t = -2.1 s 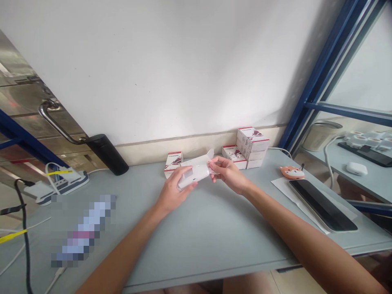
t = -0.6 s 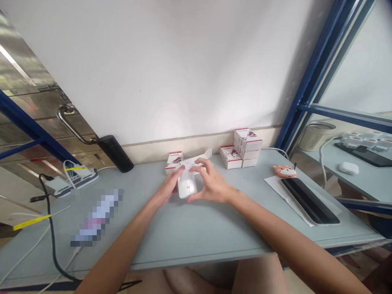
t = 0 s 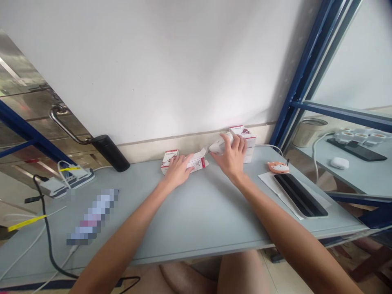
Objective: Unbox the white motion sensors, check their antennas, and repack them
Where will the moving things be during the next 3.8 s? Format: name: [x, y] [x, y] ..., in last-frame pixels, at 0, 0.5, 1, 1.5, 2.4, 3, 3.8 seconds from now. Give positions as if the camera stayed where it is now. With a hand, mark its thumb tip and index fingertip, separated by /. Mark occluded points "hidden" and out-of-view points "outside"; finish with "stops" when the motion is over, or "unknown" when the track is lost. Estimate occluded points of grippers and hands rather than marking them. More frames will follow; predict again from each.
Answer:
white motion sensor in clear bag: [220, 145] [199, 152] [195, 159] [185, 166] hidden hidden hidden
red and white sensor box: [194, 163] [190, 173] [193, 173] [187, 173] stops
left hand: [195, 166]/[194, 154] [189, 175]/[184, 161] [191, 175]/[187, 161] [187, 177]/[176, 164] [189, 182]/[175, 165] [188, 181]/[173, 163] [187, 180]/[172, 162]
right hand: [214, 151]/[221, 135] [196, 162]/[200, 138] [190, 171]/[188, 167] [220, 154]/[219, 151] [193, 171]/[187, 175] [229, 151]/[228, 147] [213, 153]/[209, 146]

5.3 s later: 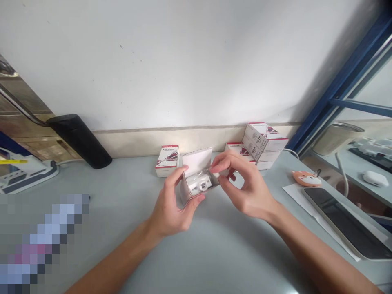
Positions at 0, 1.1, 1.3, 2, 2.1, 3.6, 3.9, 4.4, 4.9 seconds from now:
red and white sensor box: [198, 185] [195, 186] [193, 183] [192, 184] [193, 184] [197, 186] [195, 185] [201, 164] [193, 174]
white mounting bracket: [201, 184] [198, 182] [195, 178] [194, 178] [195, 176] hidden hidden hidden hidden
small screw packet: [214, 173] [207, 173] [203, 168] hidden hidden hidden hidden hidden hidden
left hand: [198, 196]/[184, 168] [197, 194]/[182, 165] [195, 191]/[180, 163] [195, 191]/[176, 164] [195, 190]/[174, 166] [195, 189]/[196, 177] [188, 180]/[184, 172] [178, 173]/[180, 165] [170, 176]/[179, 163]
right hand: [223, 179]/[214, 178] [218, 180]/[211, 177] [213, 177]/[207, 172] [213, 173]/[209, 159] [215, 171]/[211, 157] [210, 177]/[212, 179] [204, 183]/[204, 164] [210, 176]/[211, 158] [201, 194]/[191, 178]

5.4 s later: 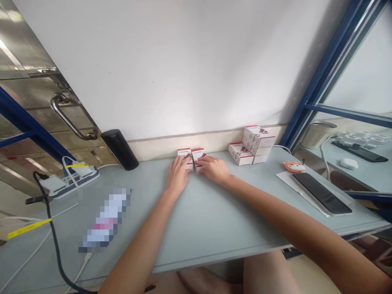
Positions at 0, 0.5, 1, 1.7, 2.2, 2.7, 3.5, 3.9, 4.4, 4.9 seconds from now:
red and white sensor box: [259, 136] [259, 136] [259, 136] [259, 136] [259, 136] [256, 133] [208, 166] [213, 167] [209, 168] [205, 166]
left hand: [187, 169]/[192, 159] [187, 169]/[190, 158] [187, 168]/[189, 158] [192, 168]/[196, 160] [197, 168]/[204, 158] [207, 171]/[213, 164] [213, 174]/[201, 154] [213, 176]/[206, 156] [211, 176]/[211, 162] [206, 172]/[204, 153]
right hand: [200, 170]/[195, 163] [197, 167]/[192, 161] [196, 169]/[199, 154] [197, 167]/[199, 155] [243, 131]/[241, 125] [252, 136]/[259, 130] [214, 174]/[214, 150] [219, 171]/[218, 153] [231, 160]/[225, 150] [231, 158]/[217, 153]

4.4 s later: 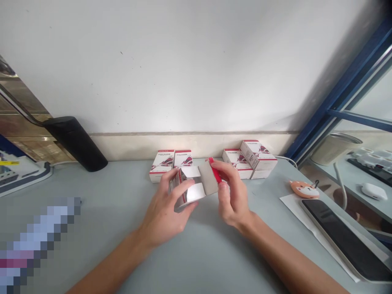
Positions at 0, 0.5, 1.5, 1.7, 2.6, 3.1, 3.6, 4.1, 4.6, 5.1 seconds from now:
white mounting bracket: hidden [189, 172] [197, 174] [228, 153] [235, 158] [240, 161] stops
left hand: [191, 197]/[190, 180] [185, 190]/[181, 166] [174, 192]/[194, 171] [173, 192]/[192, 169] [175, 191]/[190, 169] [171, 193]/[195, 173] [170, 191]/[189, 169] [171, 192]/[191, 169] [172, 192]/[193, 171] [176, 191]/[190, 170]
right hand: [220, 183]/[213, 166] [222, 175]/[202, 166] [198, 181]/[201, 182] [228, 155]/[231, 156] [240, 158]/[233, 157] [199, 191]/[196, 195] [223, 163]/[220, 164] [249, 159]/[247, 161] [205, 181]/[200, 179] [202, 183]/[200, 186]

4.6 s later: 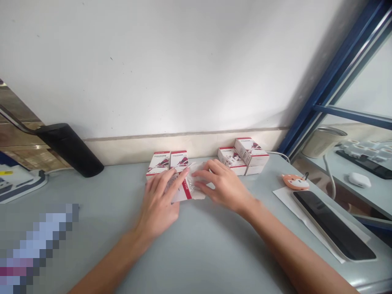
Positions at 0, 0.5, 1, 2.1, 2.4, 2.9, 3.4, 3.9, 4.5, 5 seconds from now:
red and white sensor box: [179, 187] [179, 187] [179, 189] [167, 199] stops
white motion sensor with antenna: hidden hidden [200, 169] [192, 202] [201, 191] [205, 200] [191, 201] [196, 203] [205, 211] [205, 212]
clear plastic bag: hidden [196, 172] [203, 165] [194, 189] [203, 179] [210, 170] [197, 169] stops
left hand: [169, 192]/[188, 171] [173, 191]/[185, 170] [180, 197]/[186, 168] [185, 186]/[203, 187] [190, 189]/[206, 195] [198, 198]/[210, 201] [192, 198]/[202, 194] [185, 189]/[207, 189] [198, 192]/[217, 214] [199, 195]/[214, 218]
right hand: [200, 180]/[196, 178] [198, 182]/[196, 185] [220, 157]/[215, 159] [204, 166]/[203, 177] [213, 159]/[210, 164] [226, 150]/[227, 151] [215, 172]/[208, 170] [201, 171]/[198, 187] [244, 139]/[239, 142] [266, 135]/[269, 137]

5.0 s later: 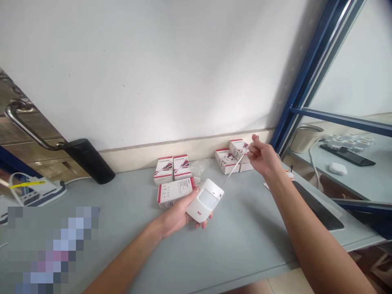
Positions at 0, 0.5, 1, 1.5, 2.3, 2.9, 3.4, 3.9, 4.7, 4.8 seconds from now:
white motion sensor with antenna: [205, 202] [204, 202] [203, 206] [202, 206] [201, 206] [204, 205] [203, 206] [200, 203] [187, 193] [187, 193]
left hand: [199, 188]/[213, 206] [198, 189]/[212, 208] [195, 198]/[210, 208] [195, 197]/[209, 208] [196, 193]/[210, 208] [197, 195]/[211, 207] [196, 197]/[211, 206] [193, 192]/[207, 202] [181, 185]/[196, 191] [180, 184]/[195, 188]
right hand: [250, 136]/[254, 138] [256, 141]/[262, 137] [261, 132]/[265, 138] [255, 135]/[263, 143] [246, 135]/[245, 140] [254, 137]/[254, 139] [254, 137]/[255, 139] [252, 135]/[252, 141] [207, 168]/[204, 174] [206, 169]/[200, 175]

